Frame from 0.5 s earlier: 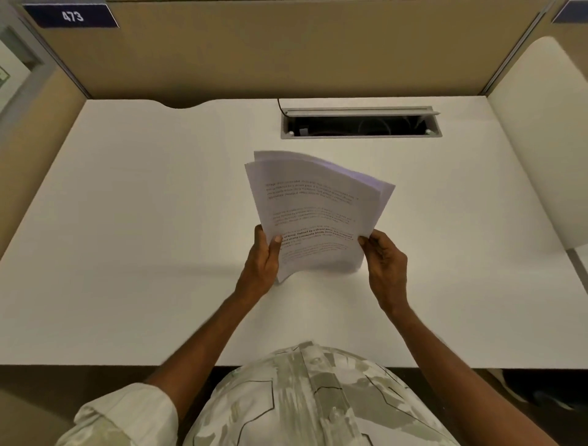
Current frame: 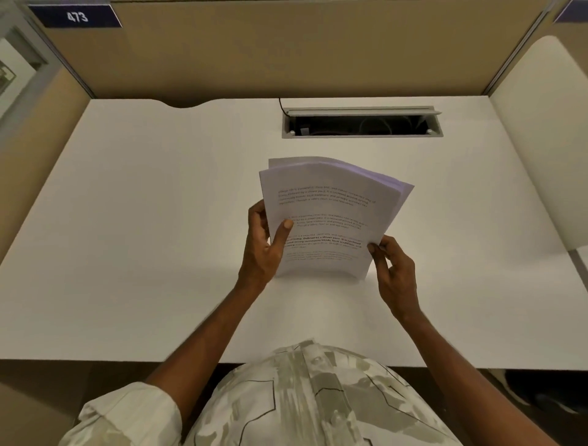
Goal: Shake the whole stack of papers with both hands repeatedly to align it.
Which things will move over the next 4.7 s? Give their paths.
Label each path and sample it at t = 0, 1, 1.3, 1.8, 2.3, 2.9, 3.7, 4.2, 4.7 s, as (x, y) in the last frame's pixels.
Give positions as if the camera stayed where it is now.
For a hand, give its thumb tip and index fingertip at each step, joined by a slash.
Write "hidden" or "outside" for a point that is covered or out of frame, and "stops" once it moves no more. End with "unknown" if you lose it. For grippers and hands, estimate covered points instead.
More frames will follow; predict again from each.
stack of printed white papers: (329, 221) (329, 238) (330, 242) (329, 245) (324, 237) (329, 233) (277, 235) (229, 163) (230, 149)
left hand: (288, 219)/(273, 201) (285, 240)/(281, 227) (284, 263)/(278, 245) (270, 260)/(270, 248) (272, 246)/(273, 234) (274, 244)/(275, 231) (234, 231)/(235, 229) (192, 156)/(193, 156) (199, 140)/(199, 139)
right hand: (374, 246)/(367, 237) (380, 245)/(372, 231) (383, 242)/(376, 229) (378, 253)/(373, 243) (372, 255)/(369, 247) (372, 246)/(367, 237) (312, 237)/(311, 236) (260, 167)/(262, 169) (255, 151)/(259, 153)

